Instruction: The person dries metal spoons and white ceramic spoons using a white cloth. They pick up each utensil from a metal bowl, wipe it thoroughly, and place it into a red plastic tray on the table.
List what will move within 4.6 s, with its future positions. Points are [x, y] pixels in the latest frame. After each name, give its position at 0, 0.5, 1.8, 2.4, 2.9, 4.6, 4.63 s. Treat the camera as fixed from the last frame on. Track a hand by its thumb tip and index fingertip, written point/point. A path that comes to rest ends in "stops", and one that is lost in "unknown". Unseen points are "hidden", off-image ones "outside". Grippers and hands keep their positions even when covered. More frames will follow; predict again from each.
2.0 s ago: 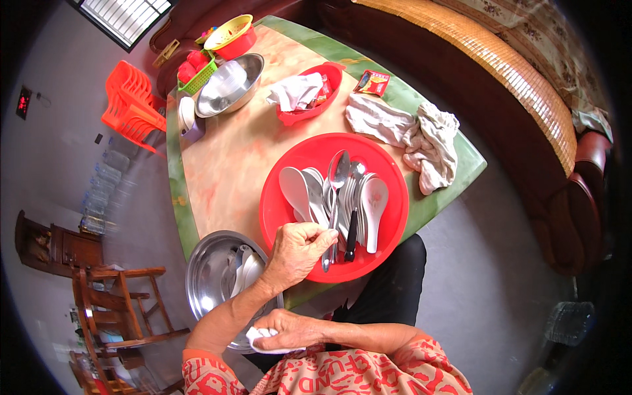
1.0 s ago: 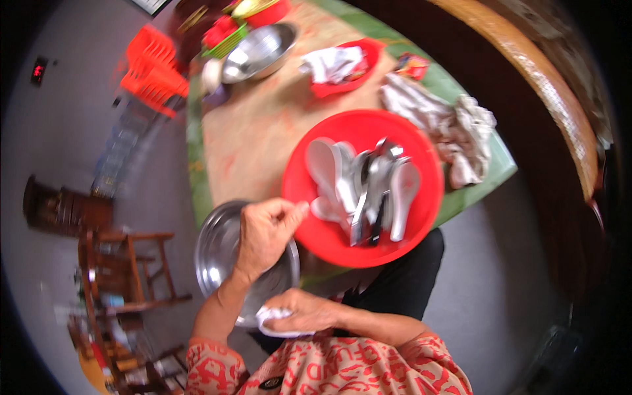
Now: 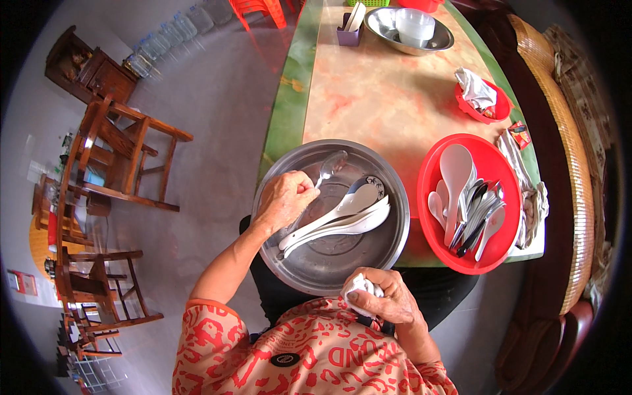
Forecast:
small white cloth: [360, 291] [376, 271] [354, 202] [349, 206] [379, 191] [364, 205] [363, 205]
metal spoon: [321, 180] [324, 171] [348, 197] [344, 200] [341, 207] [350, 235] [351, 235]
left hand: [318, 193]/[309, 193] [322, 185]/[319, 186] [340, 229]/[343, 228] [337, 226]/[339, 225] [334, 229]/[336, 226] [339, 246]/[351, 257] [339, 245]/[351, 256]
right hand: [352, 295]/[349, 292] [365, 271]/[375, 254] [352, 205]/[351, 192] [350, 216]/[350, 200] [373, 188]/[379, 177] [372, 177]/[371, 176] [371, 179]/[370, 177]

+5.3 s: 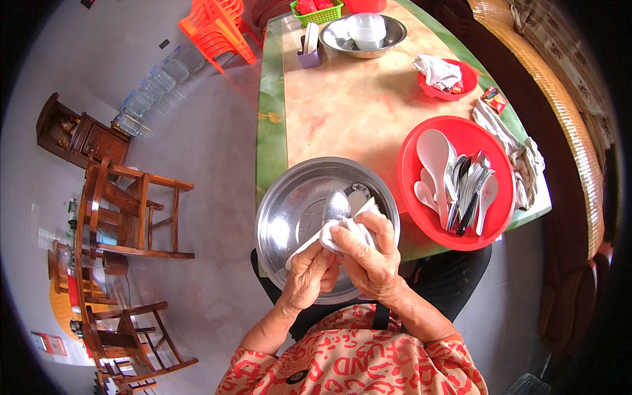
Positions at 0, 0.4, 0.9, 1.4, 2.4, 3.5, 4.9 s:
small white cloth: [344, 235] [346, 204] [345, 202] [347, 228] [348, 221] [341, 243] [337, 232]
metal spoon: [333, 229] [336, 237] [336, 237] [331, 224] [344, 208] [340, 205] [329, 209]
left hand: [326, 244]/[342, 254] [331, 248]/[342, 257] [331, 247]/[344, 252] [325, 236]/[343, 233] [338, 256]/[339, 263] [319, 254]/[342, 267] [306, 217]/[312, 215]
right hand: [344, 247]/[340, 227] [351, 221]/[346, 197] [347, 215]/[348, 191] [338, 224]/[334, 221] [347, 209]/[340, 211] [331, 239]/[326, 237] [326, 222]/[323, 230]

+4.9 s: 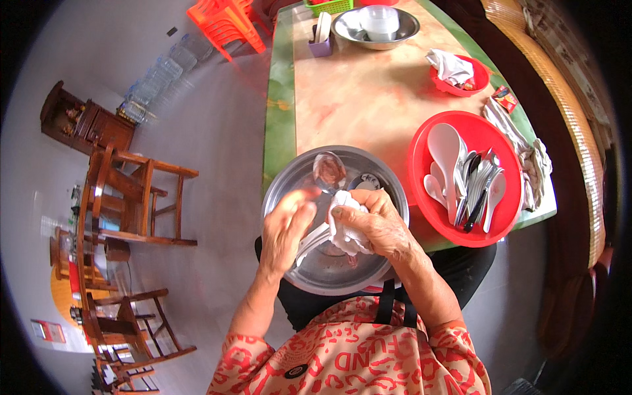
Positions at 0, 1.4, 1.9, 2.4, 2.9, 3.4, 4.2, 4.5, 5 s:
small white cloth: [345, 221] [346, 249] [340, 229] [350, 254] [355, 257] [344, 224] [370, 216] [361, 208] [361, 187]
metal spoon: [338, 197] [310, 198] [316, 200] [302, 201] [300, 190] [335, 212] [335, 206] [343, 210] [344, 221]
left hand: [313, 205]/[319, 204] [304, 175]/[317, 191] [314, 181]/[327, 198] [289, 172]/[307, 185] [318, 211]/[326, 220] [344, 246]/[349, 250] [325, 229]/[338, 231] [329, 237]/[340, 241] [333, 246]/[335, 244]
right hand: [334, 211]/[331, 219] [334, 253]/[340, 222] [327, 234]/[337, 207] [338, 260]/[349, 227] [343, 252]/[356, 236] [331, 213]/[338, 198] [353, 211]/[369, 192] [349, 205]/[354, 194] [360, 197]/[362, 178]

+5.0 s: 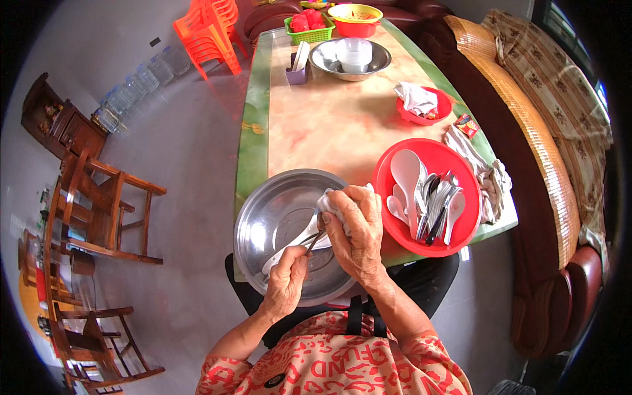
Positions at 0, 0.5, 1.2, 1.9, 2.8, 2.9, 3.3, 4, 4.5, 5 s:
small white cloth: [334, 204] [323, 228] [313, 218] [311, 267] [314, 280] [324, 281] [351, 310] [359, 311] [360, 315] [350, 322]
metal spoon: [316, 237] [321, 216] [301, 208] [282, 213] [295, 212] [311, 210] [395, 203] [435, 214] [438, 218] [438, 218]
left hand: [307, 260]/[308, 259] [306, 236]/[314, 239] [289, 217]/[305, 214] [281, 216]/[292, 217] [293, 223]/[304, 221] [311, 231]/[318, 230] [395, 232]/[395, 224] [432, 228]/[423, 216] [356, 195]/[357, 189] [303, 241]/[298, 237]
right hand: [333, 214]/[335, 196] [335, 204]/[320, 199] [312, 225]/[314, 209] [317, 264]/[310, 250] [312, 267]/[314, 263] [322, 267]/[321, 270] [342, 302]/[336, 302] [351, 307]/[342, 305] [352, 313]/[345, 310] [341, 321]/[338, 315]

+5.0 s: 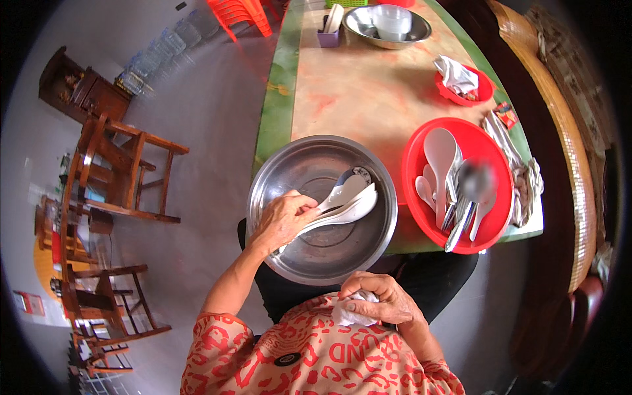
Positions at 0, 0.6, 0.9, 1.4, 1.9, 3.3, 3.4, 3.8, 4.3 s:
small white cloth: [355, 309] [350, 312] [349, 312] [367, 216] [355, 204] [330, 205] [331, 207] [349, 176] [342, 163]
white ceramic spoon with blue pattern: [337, 196] [322, 190] [300, 170] [329, 195] stops
left hand: [318, 213]/[314, 207] [308, 202]/[306, 196] [292, 197]/[287, 187] [322, 226]/[329, 215] [326, 234]/[329, 208] [327, 231]/[333, 210] stops
right hand: [346, 306]/[344, 299] [342, 311]/[339, 301] [342, 308]/[339, 302] [365, 211]/[375, 194] [352, 203]/[356, 184] [338, 221]/[326, 197] [338, 221]/[326, 199] [349, 197]/[349, 170] [341, 195]/[334, 169]

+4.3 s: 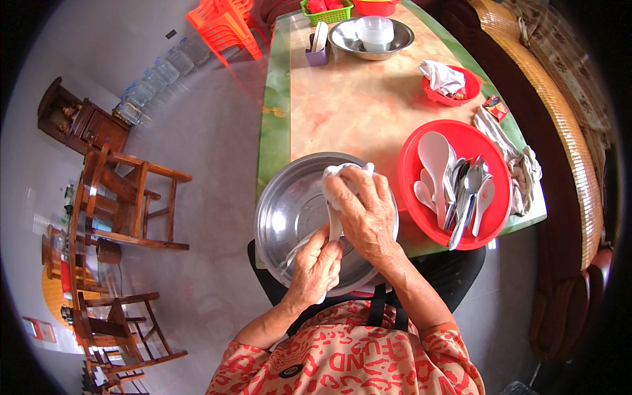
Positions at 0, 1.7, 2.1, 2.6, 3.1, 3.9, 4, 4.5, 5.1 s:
small white cloth: [341, 178] [362, 186] [353, 213] [354, 204] [367, 188] [362, 192] [365, 190] [346, 214] [324, 207]
white ceramic spoon with blue pattern: [336, 207] [343, 228] [323, 221] [321, 220] [341, 230] [341, 205] [341, 205] [318, 209] [302, 197]
left hand: [335, 241]/[339, 222] [337, 257]/[337, 235] [316, 243]/[329, 222] [310, 242]/[325, 221] [328, 255]/[345, 238] [353, 252]/[340, 210] [340, 251]/[325, 212] [304, 178]/[312, 181] [291, 172]/[298, 168]
right hand: [344, 208]/[333, 184] [356, 191]/[354, 172] [346, 223]/[354, 193] [351, 220]/[355, 186] [362, 190]/[357, 175] [341, 202]/[355, 177] [345, 199]/[356, 177] [326, 225]/[329, 207] [315, 237]/[314, 202]

